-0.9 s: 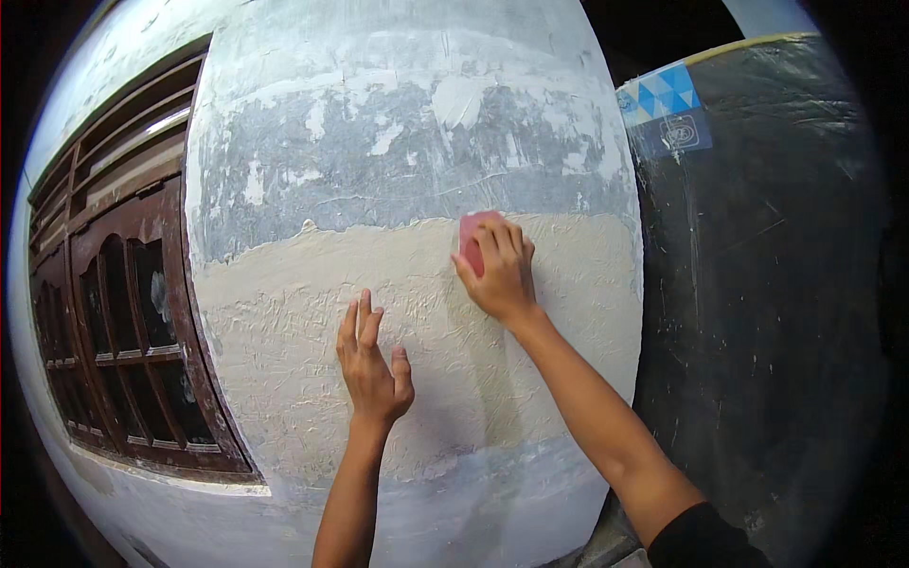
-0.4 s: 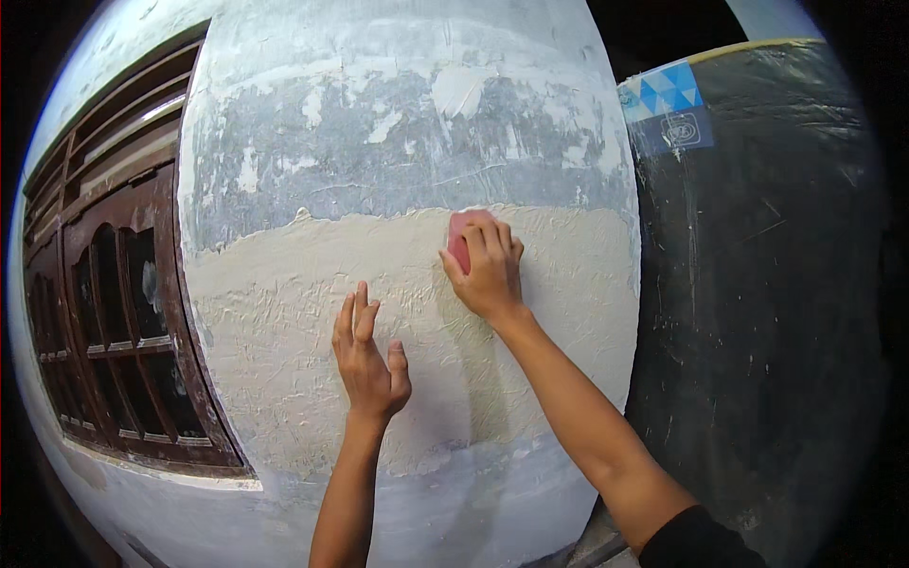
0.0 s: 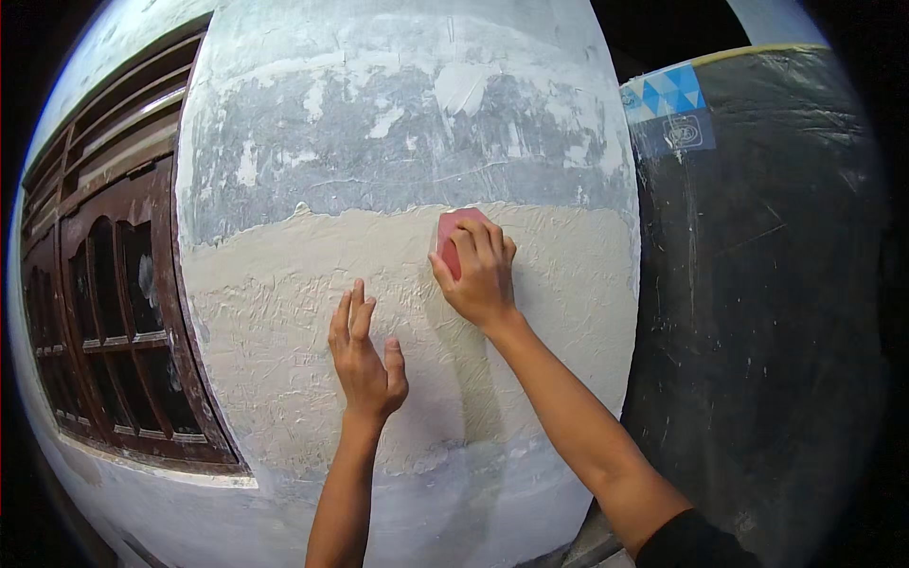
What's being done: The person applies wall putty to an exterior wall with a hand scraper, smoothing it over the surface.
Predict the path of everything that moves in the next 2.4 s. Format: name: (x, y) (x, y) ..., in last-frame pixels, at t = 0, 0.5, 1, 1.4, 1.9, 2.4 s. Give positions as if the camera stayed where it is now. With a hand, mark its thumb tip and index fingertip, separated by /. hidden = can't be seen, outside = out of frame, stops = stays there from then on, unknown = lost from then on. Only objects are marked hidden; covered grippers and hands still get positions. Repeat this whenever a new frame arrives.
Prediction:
pink hand scraper: (460, 240) (446, 275) (427, 317) (416, 308) (459, 310) (474, 265)
right hand: (435, 269)/(449, 236) (419, 302)/(433, 268) (403, 329)/(413, 294) (393, 325)/(404, 292) (437, 329)/(446, 299) (452, 290)/(464, 261)

